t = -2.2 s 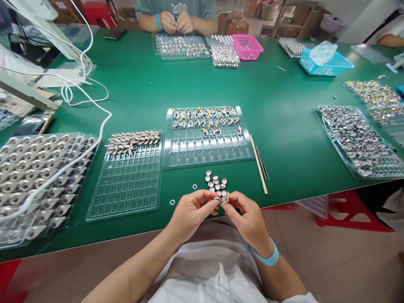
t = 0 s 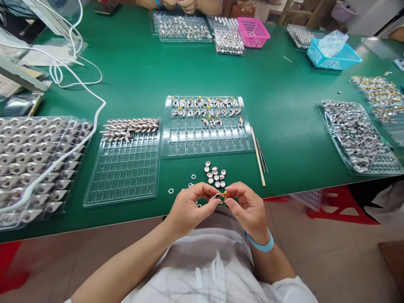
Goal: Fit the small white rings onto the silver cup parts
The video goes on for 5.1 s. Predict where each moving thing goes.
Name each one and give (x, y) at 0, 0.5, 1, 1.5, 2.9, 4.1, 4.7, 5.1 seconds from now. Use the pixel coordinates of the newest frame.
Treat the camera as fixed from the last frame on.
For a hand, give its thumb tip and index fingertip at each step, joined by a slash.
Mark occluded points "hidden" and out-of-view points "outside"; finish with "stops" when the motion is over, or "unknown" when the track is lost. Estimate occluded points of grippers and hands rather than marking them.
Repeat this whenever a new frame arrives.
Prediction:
left hand: (218, 199)/(218, 197) (217, 195)/(221, 190) (221, 196)/(223, 189) (220, 197)/(224, 190) (222, 197)/(226, 195) (220, 198)/(222, 197) stops

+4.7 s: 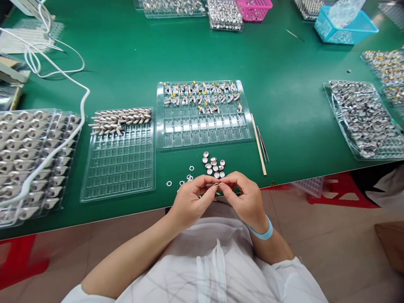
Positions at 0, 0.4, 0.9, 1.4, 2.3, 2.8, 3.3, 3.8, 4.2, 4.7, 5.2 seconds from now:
right hand: (223, 185)/(221, 185) (222, 185)/(220, 186) (220, 187)/(217, 187) (225, 188)/(223, 188) (218, 196)/(219, 189) (222, 192)/(218, 189) (229, 191)/(224, 188) (226, 193)/(221, 189) (223, 196)/(219, 194) (222, 195)/(217, 192) (224, 191)/(219, 190)

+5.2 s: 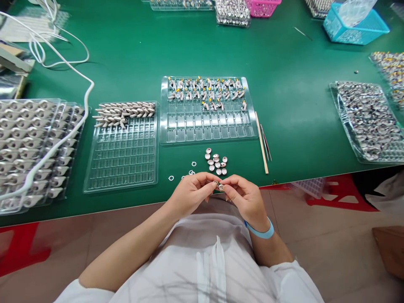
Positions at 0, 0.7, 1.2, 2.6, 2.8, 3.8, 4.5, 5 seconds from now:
left hand: (218, 184)/(221, 184) (215, 189)/(225, 185) (218, 190)/(218, 191) (218, 185)/(214, 193) (219, 185)/(213, 191) (212, 190)/(224, 188) stops
right hand: (226, 187)/(221, 186) (224, 185)/(220, 184) (224, 186)/(222, 185) (222, 194)/(215, 179) (222, 192)/(214, 179) (226, 191)/(219, 182) stops

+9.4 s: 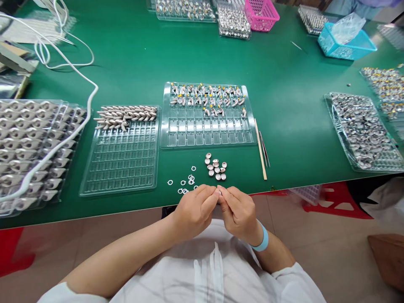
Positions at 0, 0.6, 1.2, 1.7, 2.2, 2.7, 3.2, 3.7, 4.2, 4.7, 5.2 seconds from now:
silver earbud-shaped part with round cap: (220, 193) (215, 189) (174, 164) (115, 123) (130, 123) hidden hidden hidden hidden hidden hidden
silver earbud-shaped part with yellow tab: (206, 112) (206, 112) (206, 112) (206, 112) (206, 112) (206, 112) (208, 113) (225, 177) (224, 192) (224, 193) (220, 189)
left hand: (212, 199)/(223, 199) (212, 191)/(217, 194) (172, 166)/(171, 164) (125, 125)/(125, 123) (132, 124)/(128, 131) (202, 113)/(199, 107) (209, 110)/(205, 112) (222, 183)/(223, 180) (218, 195)/(221, 186) (217, 192)/(220, 190) (215, 192)/(219, 188)
right hand: (223, 200)/(216, 188) (220, 194)/(212, 188) (236, 184)/(230, 173) (232, 180)/(227, 169) (231, 180)/(226, 171) (233, 179)/(225, 172) (232, 179)/(225, 171) (226, 186)/(224, 173) (231, 193)/(226, 188) (225, 197)/(223, 189) (226, 192)/(223, 193)

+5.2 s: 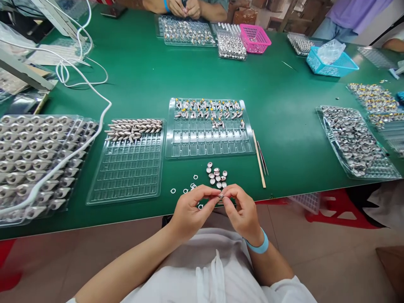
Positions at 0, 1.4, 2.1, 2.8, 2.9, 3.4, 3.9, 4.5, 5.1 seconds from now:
silver earbud-shaped part with yellow tab: (222, 196) (219, 210) (221, 212) (234, 208) (233, 207) (222, 206) (228, 198) (224, 197) (224, 200)
small round silver cup: (213, 181) (213, 181) (213, 181) (213, 182) (213, 182) (218, 194) (218, 196) stops
left hand: (216, 199)/(220, 195) (213, 205)/(215, 213) (195, 190)/(197, 195) (212, 183)/(213, 184) (213, 184)/(213, 185) (215, 197)/(219, 194) (217, 199)/(224, 193) (217, 199)/(225, 194) (217, 201)/(226, 196)
right hand: (227, 199)/(225, 201) (223, 207)/(223, 212) (223, 206)/(224, 213) (236, 202)/(237, 208) (236, 202)/(237, 208) (226, 208)/(223, 210) (232, 196)/(232, 202) (226, 199)/(228, 204) (226, 200)/(227, 205)

